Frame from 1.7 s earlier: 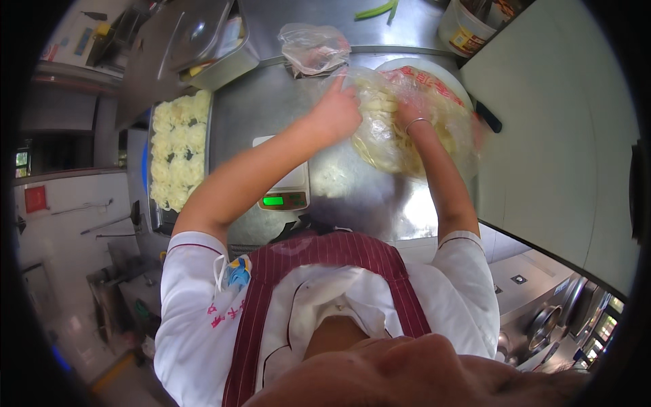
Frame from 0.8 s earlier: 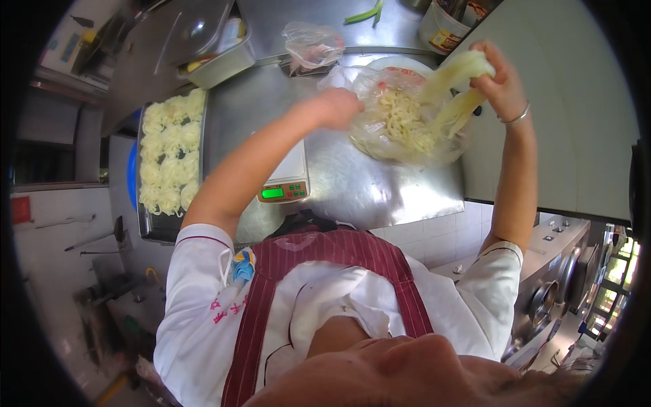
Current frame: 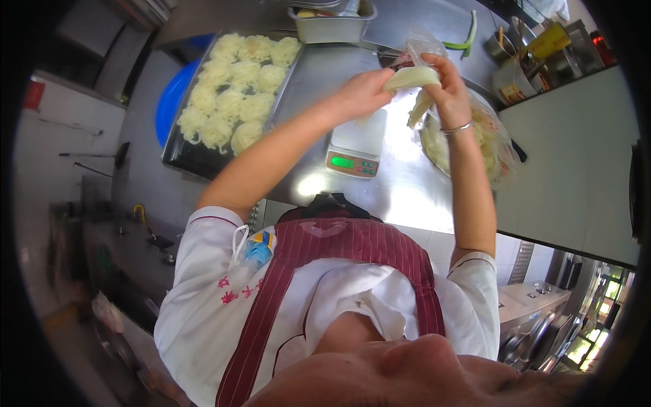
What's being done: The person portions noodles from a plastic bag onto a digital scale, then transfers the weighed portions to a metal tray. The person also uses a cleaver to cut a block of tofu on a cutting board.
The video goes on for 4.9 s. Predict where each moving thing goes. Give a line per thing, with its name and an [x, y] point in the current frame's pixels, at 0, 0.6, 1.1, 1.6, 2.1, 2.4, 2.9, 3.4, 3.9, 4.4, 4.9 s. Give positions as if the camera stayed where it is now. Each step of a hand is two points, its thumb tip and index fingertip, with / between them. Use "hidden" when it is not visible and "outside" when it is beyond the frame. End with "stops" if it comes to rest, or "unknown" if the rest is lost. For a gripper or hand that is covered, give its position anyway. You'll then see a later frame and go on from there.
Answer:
folded bundle of pale noodles: [415, 83] [369, 117] [362, 125] stops
long bunch of noodle strands: hidden hidden hidden hidden [555, 129] [561, 98] [371, 115] hidden hidden hidden hidden
left hand: [394, 99]/[394, 84] [362, 129]/[360, 111] [342, 134]/[346, 114] [320, 128]/[317, 110] [312, 131]/[310, 119] [303, 138]/[301, 127] [298, 162]/[294, 146] [296, 175]/[298, 153] stops
right hand: [424, 81]/[422, 58] [376, 113]/[378, 105] [465, 135]/[468, 128] [480, 151]/[482, 152] [581, 134]/[578, 124] [598, 110]/[589, 94] [380, 112]/[380, 105] [384, 118]/[383, 110] [424, 138]/[424, 130] [466, 165]/[471, 157] [509, 145]/[507, 144]

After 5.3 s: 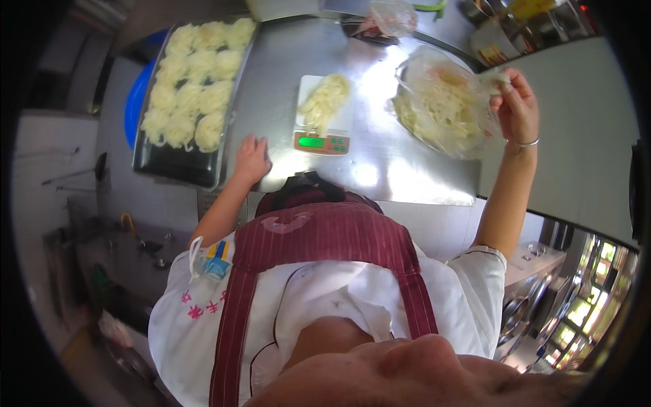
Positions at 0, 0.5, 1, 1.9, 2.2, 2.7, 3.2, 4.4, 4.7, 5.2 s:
few pale noodle strands: [494, 83] [335, 92] hidden hidden hidden hidden hidden hidden hidden hidden
few pale noodle strands: hidden hidden hidden hidden hidden hidden hidden [496, 107] [500, 86] [334, 87]
right hand: [501, 81]/[497, 75] [350, 93]/[341, 84] [348, 102]/[340, 89] [452, 122]/[455, 125] [494, 107]/[493, 108] [363, 92]/[362, 83] [445, 94]/[446, 83] [505, 105]/[506, 99] [516, 90]/[514, 79] [345, 93]/[340, 83]

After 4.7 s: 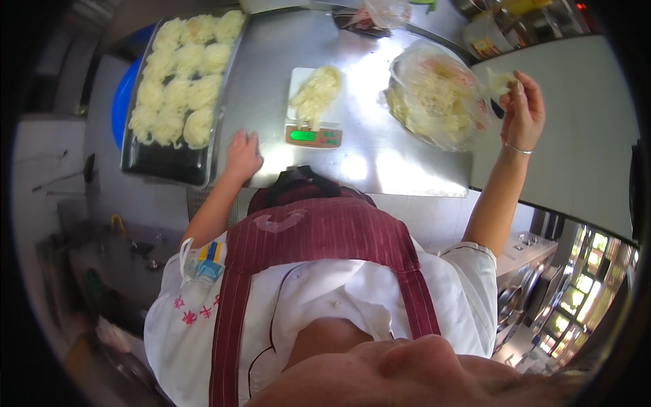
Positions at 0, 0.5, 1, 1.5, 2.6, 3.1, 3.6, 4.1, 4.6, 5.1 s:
few pale noodle strands: [498, 81] [327, 79] hidden hidden hidden hidden hidden hidden hidden hidden
small clump of noodle strands: hidden hidden hidden hidden [491, 111] [415, 70] [328, 85] [338, 85] [344, 81] [340, 109]
right hand: [514, 85]/[512, 74] [339, 85]/[333, 75] [429, 90]/[427, 81] [427, 114]/[430, 112] [519, 98]/[519, 95] [441, 61]/[437, 52] [338, 89]/[330, 79] [343, 83]/[342, 72] [357, 69]/[355, 58] [529, 86]/[534, 72]

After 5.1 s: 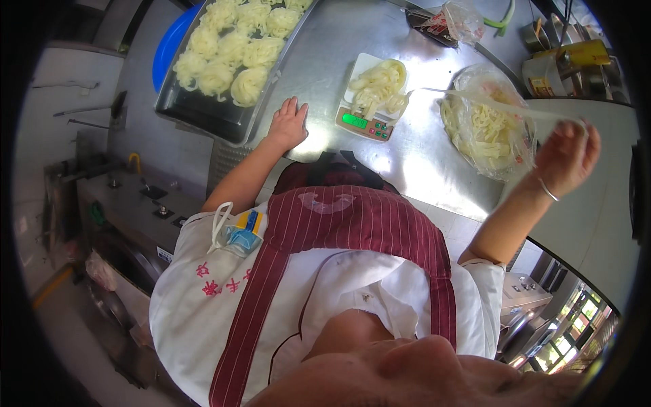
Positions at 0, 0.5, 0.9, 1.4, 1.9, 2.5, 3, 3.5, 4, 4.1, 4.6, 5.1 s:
folded bundle of pale noodles: [378, 86] [378, 86] [378, 86] [378, 86] [378, 84] [380, 81] [197, 66] [191, 97] [191, 98] [191, 97] [189, 90] [183, 101]
small clump of noodle strands: [399, 102] [399, 102] [403, 111] [453, 124] hidden hidden hidden hidden hidden hidden hidden hidden
right hand: [579, 136]/[587, 125] [527, 161]/[535, 149] [401, 116]/[404, 103] [457, 130]/[457, 120] [489, 134]/[497, 112] [377, 89]/[378, 74] [198, 80]/[197, 57] [195, 103]/[194, 85] [199, 104]/[201, 90] [199, 107]/[202, 95] [191, 111]/[191, 103] [227, 103]/[217, 94]

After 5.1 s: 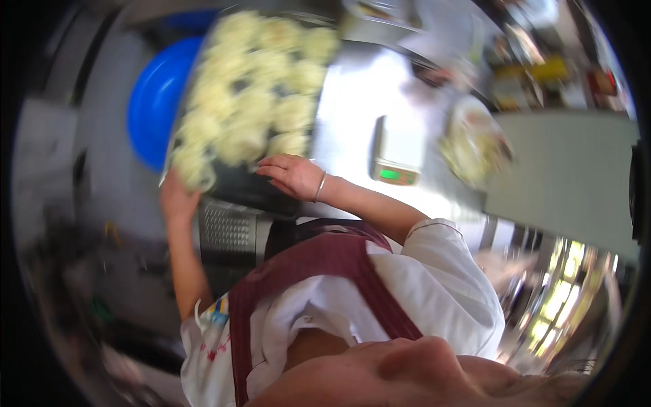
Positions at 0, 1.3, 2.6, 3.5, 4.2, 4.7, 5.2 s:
clear plastic noodle bag with red print: [474, 146] [484, 154] [497, 169] [503, 189] stops
loose bunch of pale noodles: hidden [457, 148] [527, 177] [462, 149] [402, 142] stops
left hand: [197, 187]/[176, 165] [461, 148]/[456, 148] [465, 178]/[467, 172] [350, 204]/[351, 190] [328, 199]/[328, 174] stops
right hand: [280, 178]/[267, 169] [456, 155]/[458, 142] [523, 182]/[521, 166] [463, 142]/[461, 126] [410, 139]/[408, 128] [465, 165]/[463, 156] [451, 184]/[458, 177]

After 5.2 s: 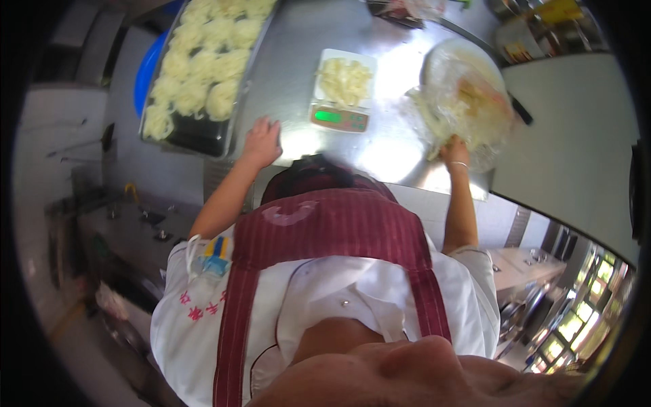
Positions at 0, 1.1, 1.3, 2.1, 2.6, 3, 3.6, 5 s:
thick bunch of noodle strands: hidden [556, 119] [566, 105] [349, 75] hidden hidden hidden hidden
right hand: [443, 144]/[453, 135] [589, 133]/[584, 111] [606, 113]/[597, 85] [362, 80]/[355, 74] [368, 77]/[365, 69] [384, 104]/[388, 89] [396, 118]/[396, 118] [429, 113]/[428, 101]

